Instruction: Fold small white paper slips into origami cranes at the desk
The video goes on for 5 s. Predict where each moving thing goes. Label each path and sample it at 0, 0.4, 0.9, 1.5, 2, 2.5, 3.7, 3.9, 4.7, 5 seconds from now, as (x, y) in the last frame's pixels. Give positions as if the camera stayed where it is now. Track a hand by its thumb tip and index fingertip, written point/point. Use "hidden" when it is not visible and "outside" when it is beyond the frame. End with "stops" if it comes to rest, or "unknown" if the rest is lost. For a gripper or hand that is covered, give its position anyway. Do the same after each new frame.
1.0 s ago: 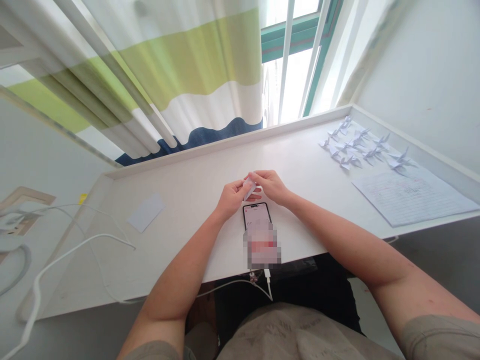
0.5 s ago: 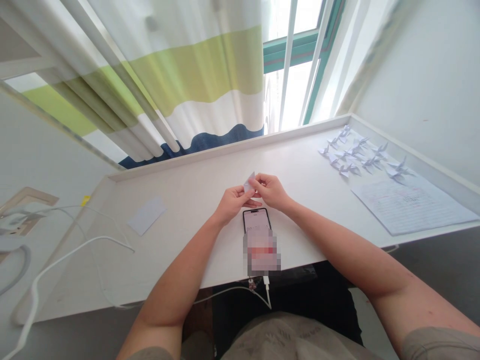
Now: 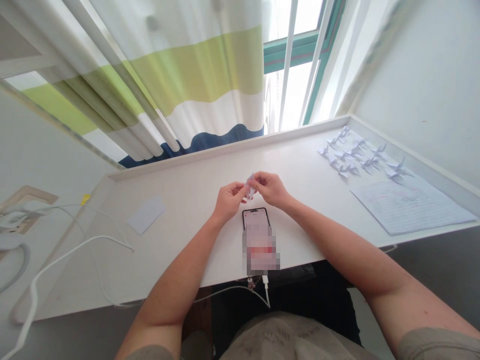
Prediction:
left hand: (252, 185)/(250, 190) (255, 187)/(254, 194) (254, 187)/(251, 188) (251, 183)/(249, 191) (256, 185)/(251, 191) (250, 181)/(249, 188) (251, 184)/(247, 193) (253, 186)/(249, 194) (255, 186)/(242, 183) (247, 183)/(239, 184)

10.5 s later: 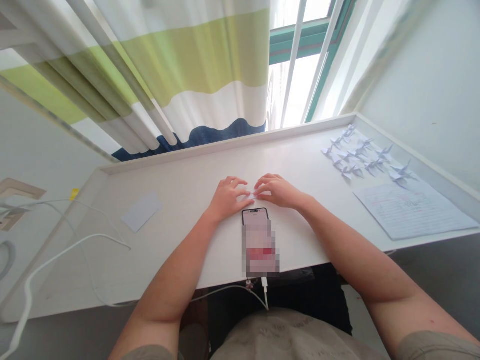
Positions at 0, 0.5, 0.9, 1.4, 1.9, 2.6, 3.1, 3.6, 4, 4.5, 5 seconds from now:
right hand: (257, 198)/(254, 200) (254, 198)/(250, 197) (254, 198)/(253, 196) (255, 198)/(252, 195) (254, 197)/(253, 201) (253, 195)/(253, 199) (253, 193)/(256, 198) (254, 193)/(256, 195) (254, 192)/(253, 192) (263, 187)/(257, 188) (256, 193)/(254, 191)

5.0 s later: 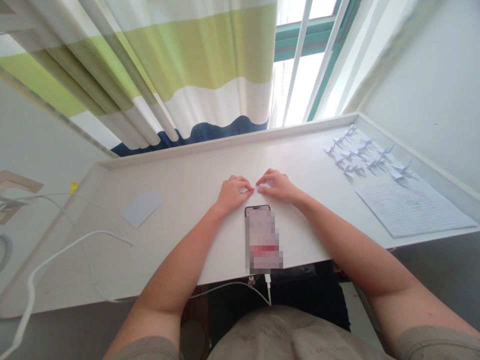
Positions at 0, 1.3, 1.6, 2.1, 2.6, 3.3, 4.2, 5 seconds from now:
right hand: (258, 190)/(256, 188) (253, 181)/(255, 183) (252, 184)/(254, 185) (251, 182)/(255, 186) (252, 183)/(256, 189) (255, 179)/(257, 188) stops

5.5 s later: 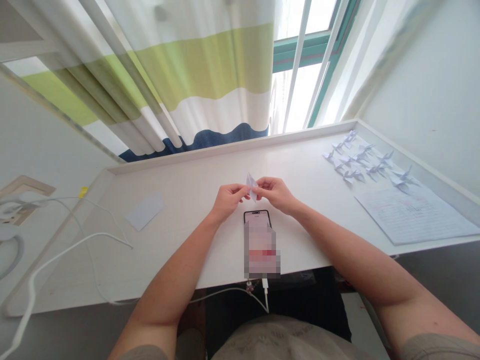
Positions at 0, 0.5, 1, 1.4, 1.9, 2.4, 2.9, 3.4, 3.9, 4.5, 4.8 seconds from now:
left hand: (252, 187)/(252, 194) (251, 186)/(251, 193) (252, 186)/(251, 192) (253, 187)/(253, 193) (256, 190)/(253, 193) stops
right hand: (250, 189)/(253, 191) (251, 187)/(253, 191) (252, 187)/(253, 191) (251, 189)/(252, 187) (251, 185)/(255, 188) (255, 182)/(254, 181) (256, 191)/(258, 194) (255, 190)/(258, 193) (253, 188)/(259, 184) (255, 188)/(259, 178) (258, 181)/(257, 174)

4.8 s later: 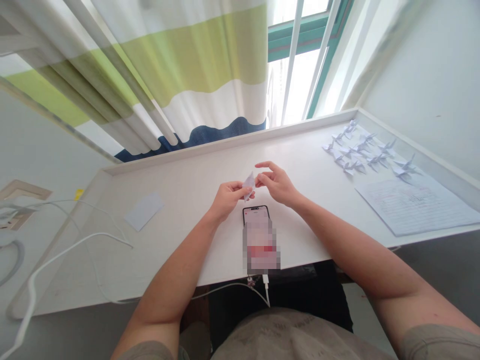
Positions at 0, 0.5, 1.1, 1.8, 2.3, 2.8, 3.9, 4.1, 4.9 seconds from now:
right hand: (255, 176)/(255, 170) (254, 182)/(255, 187) (251, 184)/(253, 189) (251, 185)/(253, 189) (250, 188)/(253, 190) (251, 185)/(251, 189) stops

